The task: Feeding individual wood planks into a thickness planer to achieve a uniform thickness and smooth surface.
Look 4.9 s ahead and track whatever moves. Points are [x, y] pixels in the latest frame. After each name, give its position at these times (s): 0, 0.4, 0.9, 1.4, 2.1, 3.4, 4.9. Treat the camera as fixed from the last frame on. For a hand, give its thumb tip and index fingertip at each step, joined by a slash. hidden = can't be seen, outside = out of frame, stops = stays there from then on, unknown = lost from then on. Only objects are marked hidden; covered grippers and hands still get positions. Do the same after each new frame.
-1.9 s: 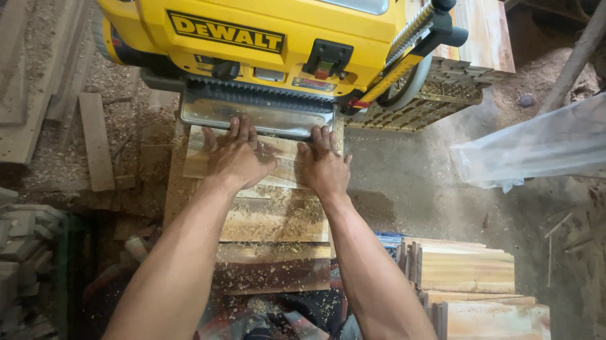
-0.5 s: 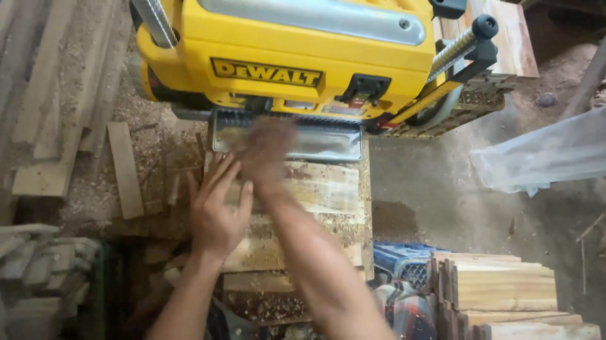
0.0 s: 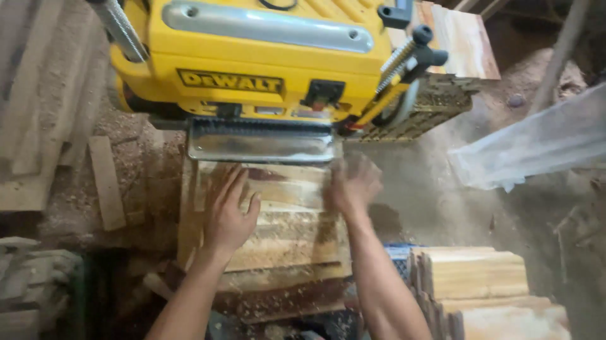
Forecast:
wood plank with one pale and one brown face: hidden outside outside outside outside [290, 219] [284, 240]
left hand: [257, 194]/[248, 171] [378, 240]/[355, 254] outside outside outside [276, 292]/[251, 256] [278, 320]/[254, 270]
right hand: [341, 163]/[363, 158] [431, 281]/[458, 254] outside outside outside [328, 259]/[322, 236] [304, 325]/[304, 305]

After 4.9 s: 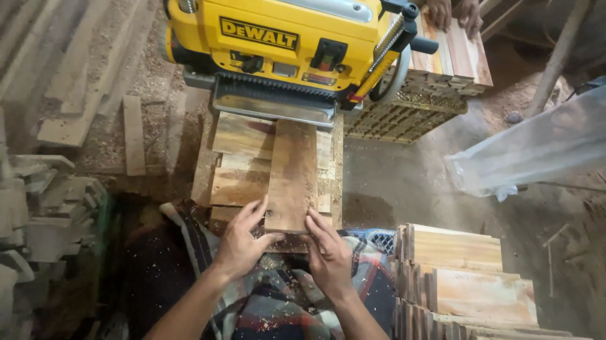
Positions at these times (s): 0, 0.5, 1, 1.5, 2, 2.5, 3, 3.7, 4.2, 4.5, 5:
wood plank with one pale and one brown face: [293, 175] [296, 153] [299, 118] [299, 108] [297, 101] [297, 95] [296, 92] hidden hidden hidden hidden
left hand: [282, 236]/[265, 196] [287, 212]/[274, 180] [286, 149]/[285, 131] [288, 133]/[274, 108] [290, 118]/[271, 107] [291, 104]/[269, 100] [290, 124]/[285, 103] [297, 126]/[278, 103] [291, 134]/[276, 110] [290, 129]/[262, 104] [290, 133]/[262, 107]
right hand: [304, 237]/[305, 218] [305, 214]/[308, 193] [309, 146]/[311, 131] [304, 136]/[323, 118] [308, 123]/[319, 120] [306, 114]/[329, 120] [295, 130]/[304, 110] [314, 133]/[310, 110] [303, 130]/[312, 112] [301, 128]/[311, 110] [300, 134]/[313, 114]

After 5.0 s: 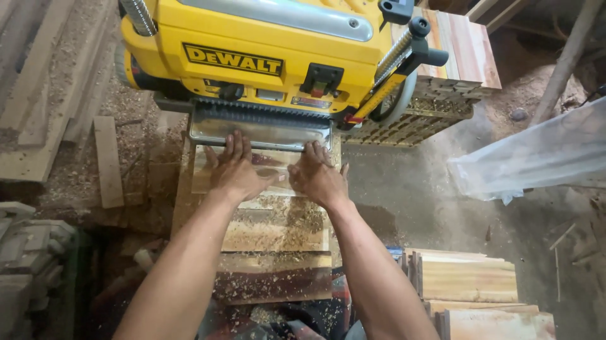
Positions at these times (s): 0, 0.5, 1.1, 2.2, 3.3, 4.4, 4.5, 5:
left hand: [280, 172]/[247, 139] [283, 175]/[246, 140] [283, 181]/[247, 141] [286, 164]/[247, 138] [293, 168]/[247, 133] outside outside outside
right hand: [291, 172]/[306, 144] [290, 170]/[306, 142] [290, 172]/[306, 144] [293, 159]/[307, 143] [293, 175]/[307, 142] outside outside outside

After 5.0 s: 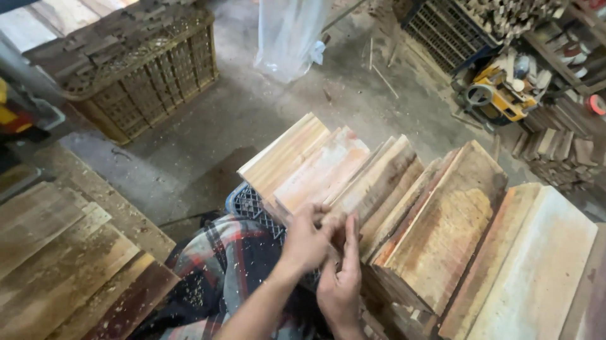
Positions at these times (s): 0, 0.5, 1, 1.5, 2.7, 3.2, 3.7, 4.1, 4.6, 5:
pale wood plank with a dark center stripe: [374, 182] [288, 184] [128, 225] outside outside outside outside outside outside hidden
left hand: [340, 216]/[334, 210] [284, 204]/[278, 187] [163, 260]/[146, 242] [60, 319]/[14, 317] outside outside outside outside outside outside
right hand: [331, 253]/[352, 219] [314, 218]/[313, 197] [214, 237]/[216, 215] [61, 304]/[65, 260] [4, 215]/[14, 184] outside/[3, 178] outside outside outside outside

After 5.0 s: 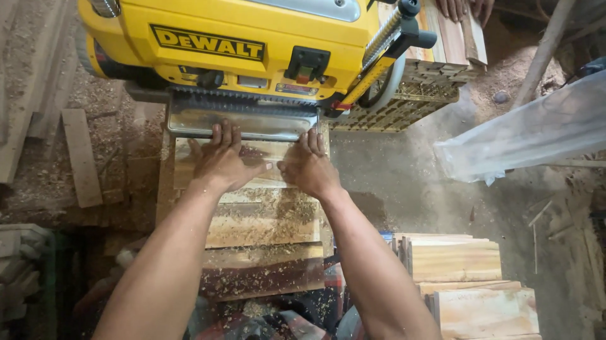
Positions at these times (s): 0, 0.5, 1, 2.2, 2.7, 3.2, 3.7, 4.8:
left hand: [267, 163]/[237, 130] [264, 163]/[235, 130] [266, 163]/[236, 132] [265, 163]/[235, 130] [268, 163]/[235, 131] [269, 165]/[236, 131] [272, 166]/[240, 144] outside
right hand: [281, 171]/[303, 136] [277, 167]/[302, 136] [281, 169]/[304, 135] [278, 167]/[304, 135] [276, 167]/[300, 134] [279, 169]/[301, 137] [360, 262]/[374, 239] outside

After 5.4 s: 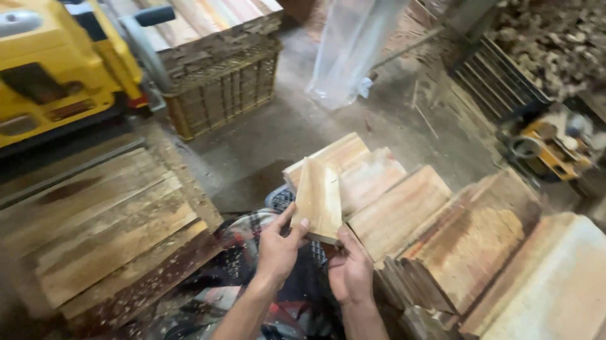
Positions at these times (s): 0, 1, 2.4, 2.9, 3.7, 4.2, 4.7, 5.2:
light tan wood plank: [318, 199] [77, 206] [75, 168] [74, 169] [72, 168] [83, 159] [75, 151] [69, 140]
left hand: [307, 220]/[296, 204] [133, 254]/[93, 238] [111, 217]/[83, 202] [113, 218]/[63, 193] [112, 223]/[55, 177] [90, 199]/[49, 171] [87, 186]/[66, 185] [79, 173]/[49, 162]
right hand: [339, 229]/[330, 215] [138, 238]/[150, 208] [140, 201]/[128, 190] [124, 207]/[120, 169] [123, 210]/[108, 150] [143, 163]/[117, 141] [125, 162]/[126, 149] [113, 151]/[118, 146]

